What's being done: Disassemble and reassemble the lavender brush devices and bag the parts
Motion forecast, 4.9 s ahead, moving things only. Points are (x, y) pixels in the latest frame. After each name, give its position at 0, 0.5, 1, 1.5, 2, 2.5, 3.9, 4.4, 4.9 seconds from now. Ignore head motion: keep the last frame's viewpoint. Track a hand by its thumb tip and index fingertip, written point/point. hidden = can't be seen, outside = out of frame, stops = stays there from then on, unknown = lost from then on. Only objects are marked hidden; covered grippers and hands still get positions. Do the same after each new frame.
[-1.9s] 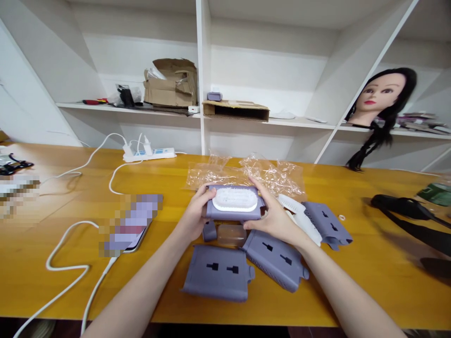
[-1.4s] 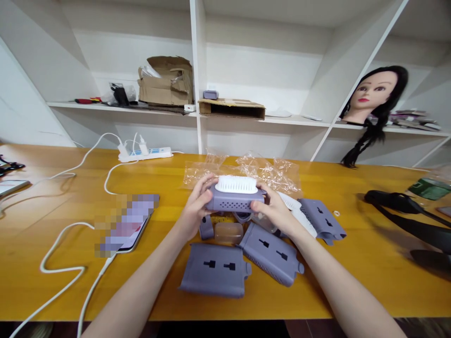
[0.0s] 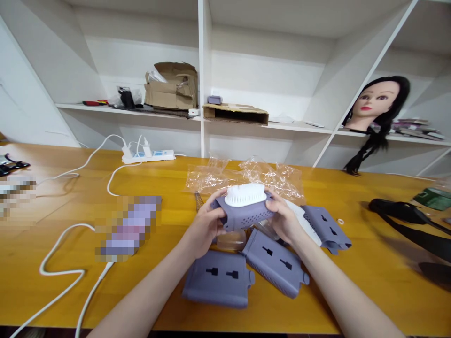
lavender case with white brush: (245, 207) (239, 212) (239, 214) (239, 215) (239, 215) (239, 216) (241, 221) stops
left hand: (231, 210)/(227, 189) (228, 212)/(225, 189) (231, 211)/(233, 190) (232, 214)/(232, 190) (228, 215)/(230, 196) (227, 215)/(231, 196) (235, 217)/(237, 196) (235, 218)/(237, 201) (232, 219)/(236, 200)
right hand: (265, 203)/(258, 192) (250, 236)/(246, 189) (250, 240)/(247, 189) (251, 242)/(247, 191) (251, 245)/(245, 192) (251, 245)/(245, 191) (257, 248)/(247, 193) stops

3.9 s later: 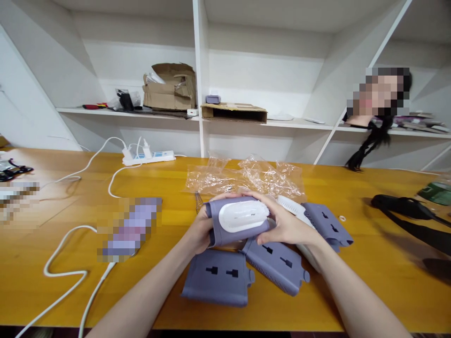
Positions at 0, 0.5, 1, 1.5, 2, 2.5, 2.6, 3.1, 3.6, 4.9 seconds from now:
lavender case with white brush: (240, 220) (239, 220) (239, 221) (234, 209) (235, 211) (234, 213) (234, 213) (233, 212) (229, 211) (237, 197)
left hand: (233, 216)/(235, 195) (232, 217)/(235, 199) (230, 218)/(235, 199) (222, 211)/(227, 192) (224, 211)/(232, 202) (223, 215)/(225, 210) (223, 215)/(225, 211) (221, 214)/(231, 205) (212, 202)/(224, 201) (213, 191)/(226, 207)
right hand: (256, 246)/(245, 192) (257, 249)/(244, 193) (255, 249)/(243, 194) (245, 233)/(244, 186) (248, 239)/(243, 188) (243, 239)/(242, 189) (243, 240)/(242, 189) (242, 239)/(241, 189) (251, 238)/(244, 187) (263, 195)/(251, 209)

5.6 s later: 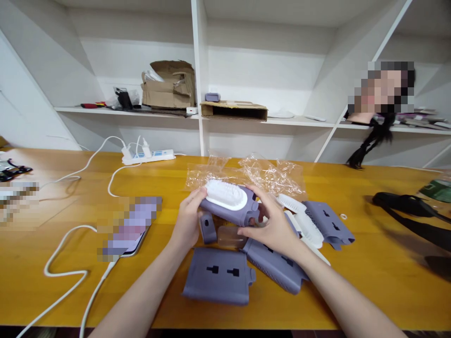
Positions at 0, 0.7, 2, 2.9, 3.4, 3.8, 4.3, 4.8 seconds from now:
lavender case with white brush: (229, 201) (238, 201) (246, 193) (236, 215) stops
left hand: (206, 186)/(212, 187) (213, 192)/(217, 191) (200, 201)/(202, 204) (229, 214)/(228, 193) (227, 214)/(235, 193) (222, 216)/(231, 195) (217, 206)/(225, 193) (220, 210)/(226, 196)
right hand: (240, 227)/(245, 185) (253, 218)/(252, 180) (255, 211)/(262, 172) (250, 231)/(247, 184) (245, 244)/(244, 187) (245, 246)/(242, 190) (250, 241)/(246, 184) (249, 246)/(243, 186)

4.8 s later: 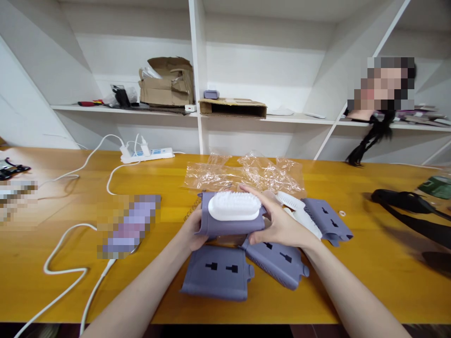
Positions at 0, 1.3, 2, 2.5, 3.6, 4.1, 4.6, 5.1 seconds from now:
lavender case with white brush: (232, 213) (240, 206) (234, 201) (232, 200) (189, 193) (195, 195) (198, 196) (178, 190)
left hand: (218, 208)/(224, 194) (242, 232)/(224, 181) (212, 192)/(216, 200) (209, 188)/(213, 187) (172, 181)/(193, 174) (180, 182)/(200, 176) (183, 183)/(203, 178) (162, 180)/(180, 170)
right hand: (247, 243)/(241, 184) (246, 233)/(240, 184) (244, 220)/(244, 181) (241, 220)/(246, 179) (291, 215)/(290, 214) (271, 222)/(269, 210) (265, 222)/(264, 212) (253, 214)/(249, 204)

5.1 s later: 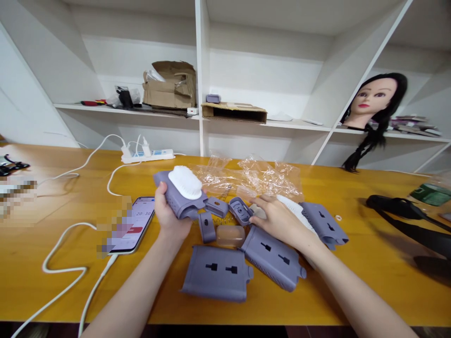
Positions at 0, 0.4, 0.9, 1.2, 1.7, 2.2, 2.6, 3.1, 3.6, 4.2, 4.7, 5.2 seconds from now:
lavender case with white brush: (181, 191) (170, 184) (172, 228) (169, 244) stops
small lavender oval cap: (240, 210) (238, 211) (238, 209) (240, 207) (240, 207) (238, 205) (233, 208) (236, 212) (236, 212) (229, 205) (233, 203) (233, 204)
left hand: (166, 181)/(183, 171) (166, 175)/(174, 173) (165, 209)/(169, 211) (162, 220)/(164, 216) (169, 224)/(170, 221) (193, 212)/(191, 193) (240, 218)/(228, 190) (243, 221)/(229, 191) (242, 223)/(228, 191) (235, 215)/(234, 193) (237, 216)/(228, 188) (236, 218)/(226, 190)
right hand: (252, 216)/(249, 206) (246, 207)/(240, 212) (244, 205)/(241, 212) (246, 203)/(242, 209) (246, 201)/(241, 208) (245, 204)/(238, 208) (243, 213)/(233, 200) (246, 222)/(235, 206) (246, 223)/(237, 206) (243, 213)/(237, 206) stops

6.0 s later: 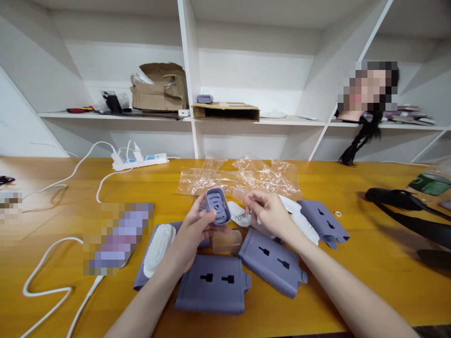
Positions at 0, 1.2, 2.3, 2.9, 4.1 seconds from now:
small lavender oval cap: (216, 207) (230, 214) (294, 211) (337, 263) (344, 260)
lavender sleeve with two slots: (212, 284) (212, 284) (212, 284) (212, 284) (218, 255)
left hand: (218, 208)/(211, 194) (230, 231)/(228, 203) (218, 212)/(220, 204) (223, 228)/(230, 217) (232, 251)/(235, 219)
right hand: (247, 202)/(245, 206) (238, 215)/(238, 213) (287, 216)/(282, 182) (335, 268)/(330, 223) (262, 219)/(256, 212)

